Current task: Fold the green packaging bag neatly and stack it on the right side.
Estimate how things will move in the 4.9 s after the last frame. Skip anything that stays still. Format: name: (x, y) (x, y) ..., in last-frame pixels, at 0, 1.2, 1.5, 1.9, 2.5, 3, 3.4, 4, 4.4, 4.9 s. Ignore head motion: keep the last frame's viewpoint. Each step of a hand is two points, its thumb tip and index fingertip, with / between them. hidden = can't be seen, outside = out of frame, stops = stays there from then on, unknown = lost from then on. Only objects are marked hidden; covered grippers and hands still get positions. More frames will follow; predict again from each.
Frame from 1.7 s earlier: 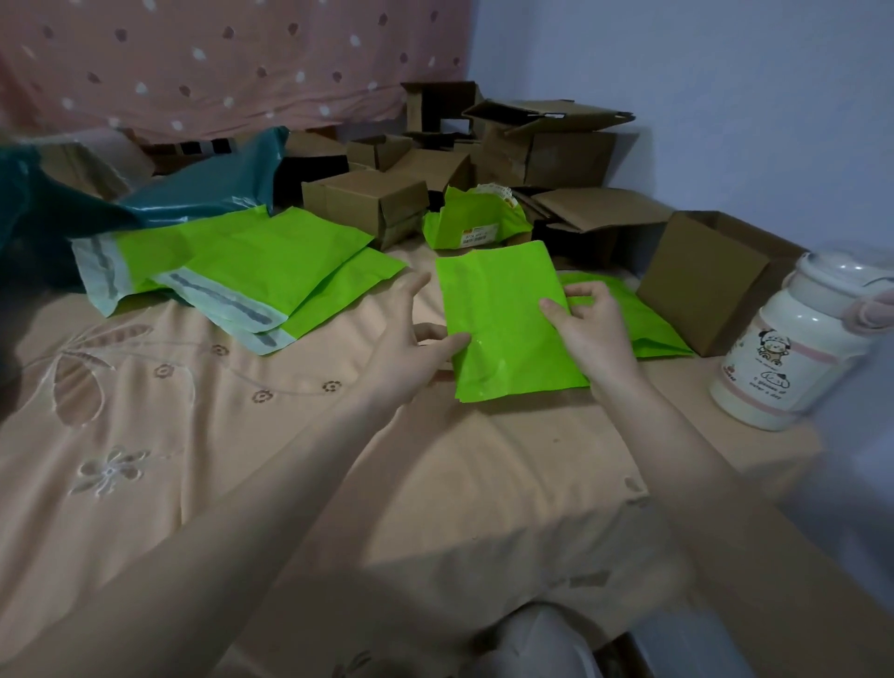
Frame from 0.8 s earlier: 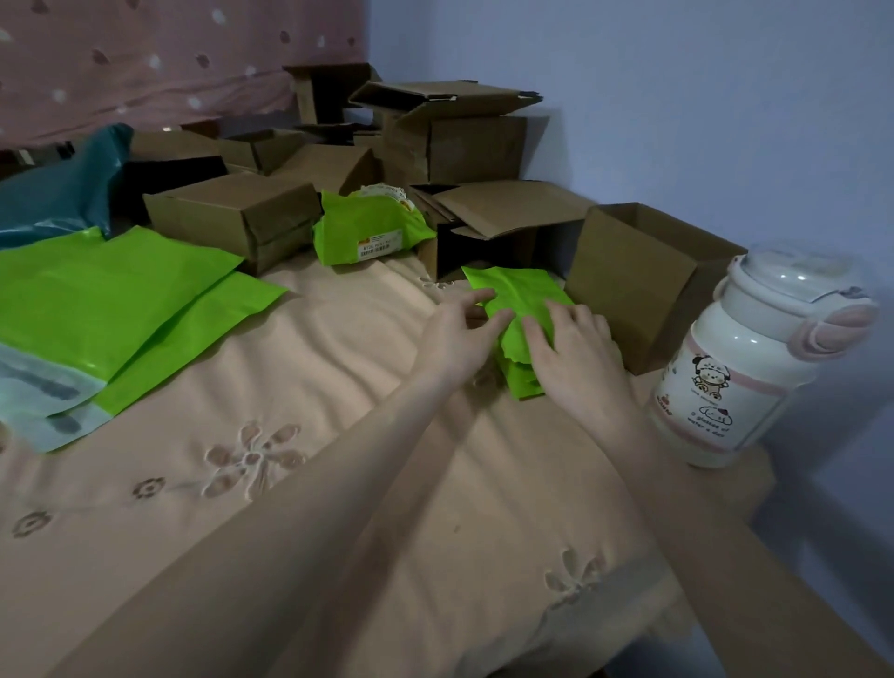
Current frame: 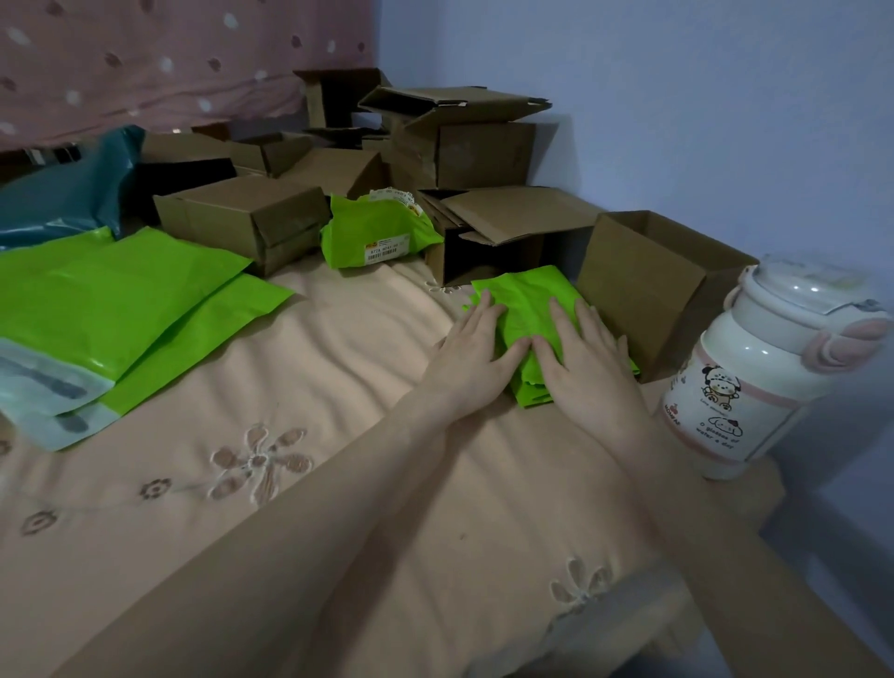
folded plain green mailer bag: (538, 319) (555, 329) stops
green mailer bag with shipping labels: (379, 229) (379, 229) (373, 228) (377, 234) (348, 204) (266, 276) (249, 357) (182, 376) (195, 371) (178, 384)
left hand: (528, 335)/(503, 300) (320, 250)/(293, 195) (336, 247)/(308, 200) (332, 232)/(333, 225) (251, 123)/(267, 109) (79, 90)/(64, 29) (93, 215)/outside (69, 287)/(78, 298) outside/(25, 297) outside
right hand: (535, 334)/(553, 296) (390, 247)/(416, 183) (402, 242)/(414, 186) (413, 229)/(411, 219) (409, 135)/(404, 145) (335, 119)/(305, 121) (221, 173)/(175, 172) outside (112, 254)/(263, 194) (211, 195)/(252, 282)

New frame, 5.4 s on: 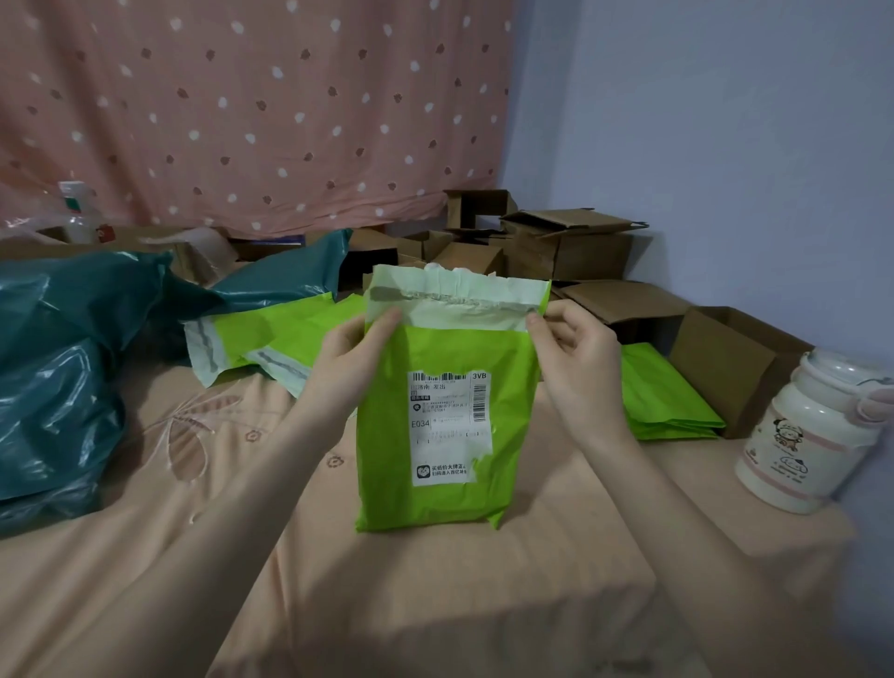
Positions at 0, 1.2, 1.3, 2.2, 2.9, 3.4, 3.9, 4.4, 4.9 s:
left hand: (400, 305)/(412, 318) (402, 298)/(417, 323) (399, 300)/(421, 307) (378, 291)/(392, 291) (371, 295)/(387, 295) (374, 297)/(401, 296) (373, 302)/(400, 301) (372, 301)/(403, 312) (375, 293)/(406, 308)
right hand: (529, 312)/(524, 325) (545, 292)/(544, 315) (546, 290)/(542, 311) (552, 295)/(540, 321) (547, 302)/(539, 318) (546, 298)/(549, 329) (538, 302)/(540, 327) (551, 311)/(547, 328) (560, 299)/(562, 324)

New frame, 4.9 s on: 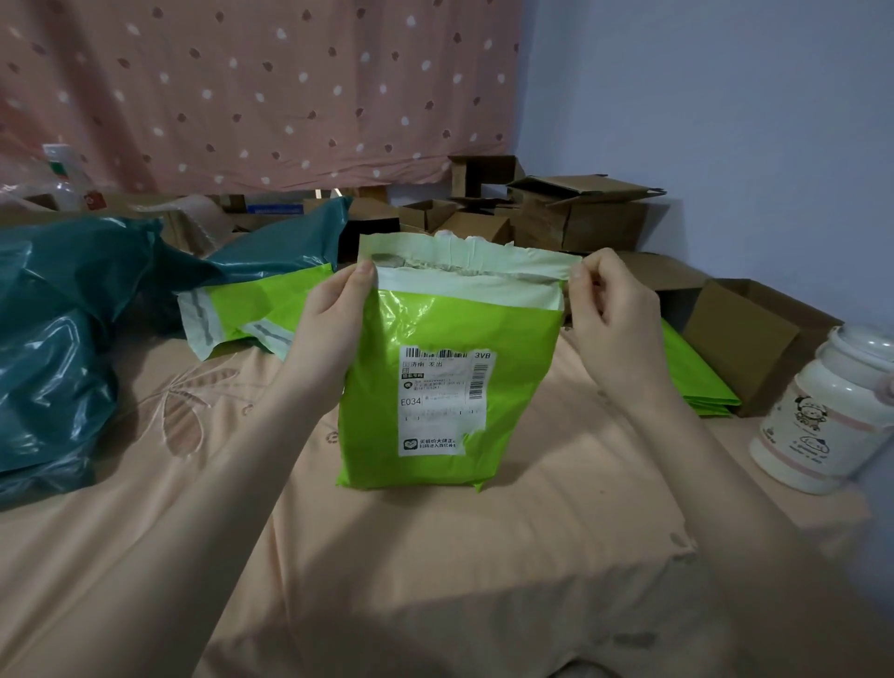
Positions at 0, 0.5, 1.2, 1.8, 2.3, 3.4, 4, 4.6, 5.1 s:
green mailer bag with shipping labels: (447, 363) (446, 418) (448, 409) (449, 409) (462, 424) (460, 425) (460, 418) (459, 416) (462, 410)
left hand: (373, 259)/(406, 276) (376, 305)/(387, 310) (406, 334)/(392, 320) (481, 434)/(475, 409) (470, 437)/(464, 408) (456, 402)/(459, 377) (451, 375)/(459, 351) (402, 361)/(383, 342) (413, 380)/(400, 385)
right hand: (574, 266)/(575, 294) (545, 303)/(527, 324) (493, 367)/(514, 342) (488, 435)/(517, 421) (512, 489)/(520, 448) (454, 393)/(450, 374) (462, 378)/(460, 352) (491, 375)/(510, 350) (504, 380)/(515, 358)

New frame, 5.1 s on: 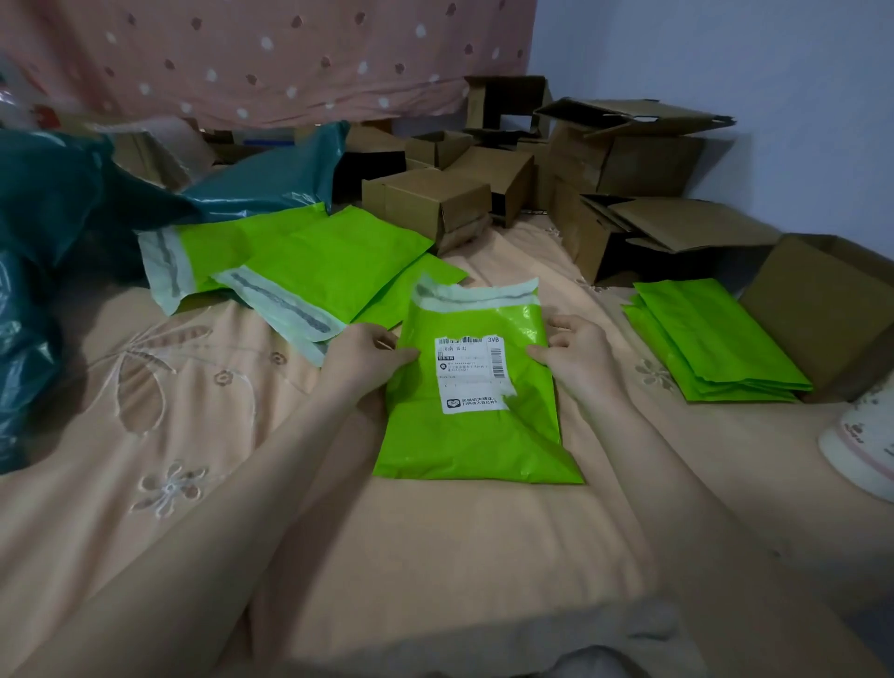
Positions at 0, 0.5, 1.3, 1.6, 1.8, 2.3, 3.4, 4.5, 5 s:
green mailer bag with shipping labels: (475, 383) (477, 360) (477, 398) (478, 414) (476, 416) (480, 420) (476, 425) (472, 408) (482, 422)
left hand: (417, 347)/(402, 353) (423, 359)/(424, 335) (377, 340)/(408, 349) (409, 358)/(410, 359) (407, 388)/(413, 361) (405, 390)/(393, 327) (406, 396)/(403, 371) (464, 399)/(458, 355) (400, 489)/(413, 405)
right hand: (525, 350)/(539, 324) (520, 377)/(538, 341) (578, 337)/(543, 360) (540, 376)/(535, 368) (558, 392)/(551, 365) (529, 403)/(565, 350) (512, 438)/(542, 404) (474, 406)/(475, 363) (413, 478)/(420, 430)

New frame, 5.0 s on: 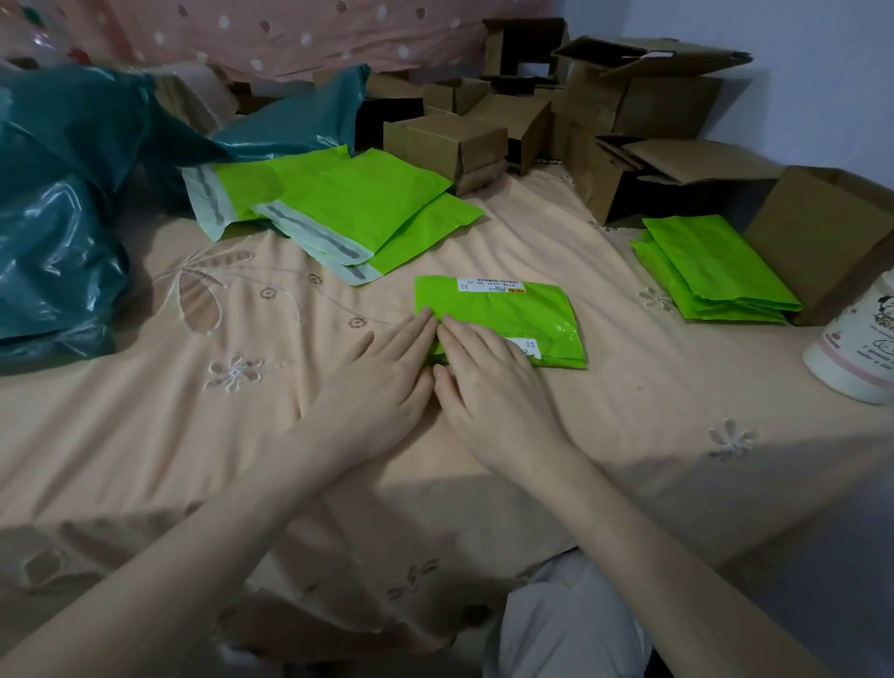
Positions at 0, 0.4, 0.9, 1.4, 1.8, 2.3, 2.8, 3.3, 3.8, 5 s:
green mailer bag with shipping labels: (499, 322) (498, 323) (498, 322) (495, 322) (496, 323) (493, 325) (509, 332) (519, 342) (564, 300) (698, 255)
left hand: (430, 368)/(438, 311) (439, 380)/(433, 333) (444, 380)/(433, 329) (447, 381)/(439, 326) (449, 376)/(445, 329) (485, 311)/(478, 274) (487, 314)/(444, 263) (496, 336)/(436, 261) (517, 260)/(503, 298) (700, 233)/(676, 214)
right hand: (440, 365)/(443, 334) (443, 364)/(449, 334) (496, 370)/(506, 339) (528, 379)/(547, 351) (532, 391)/(565, 354) (492, 316)/(496, 285) (487, 313)/(499, 268) (512, 305)/(519, 307) (574, 282)/(591, 268) (754, 244)/(741, 223)

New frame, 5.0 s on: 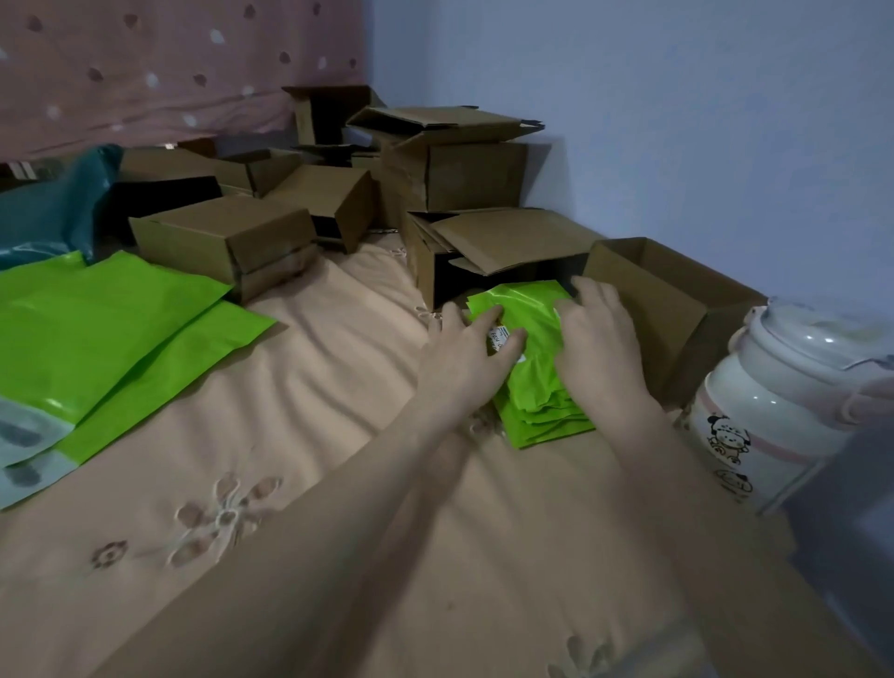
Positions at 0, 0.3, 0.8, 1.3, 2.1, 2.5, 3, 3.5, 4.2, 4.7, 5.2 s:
green mailer bag with shipping labels: (531, 343) (532, 352) (548, 338) stops
plain green mailer bag with pale flap: (84, 335) (84, 335) (84, 335) (84, 335) (79, 319) (38, 233) (52, 298) (170, 424) (238, 517) (252, 508) (256, 504)
left hand: (520, 327)/(495, 301) (518, 334)/(498, 301) (441, 316)/(420, 257) (75, 396)/(56, 318) outside outside outside (6, 490)/(22, 428) (154, 529)/(185, 478) (163, 612)/(225, 500) (198, 569)/(183, 490)
right hand: (578, 332)/(562, 306) (527, 335)/(537, 309) (472, 302)/(481, 257) (161, 384)/(163, 328) (103, 358)/(100, 344) (50, 275)/(67, 321) outside (195, 429)/(172, 412) (207, 526)/(238, 458) (210, 566)/(223, 493) (201, 569)/(248, 474)

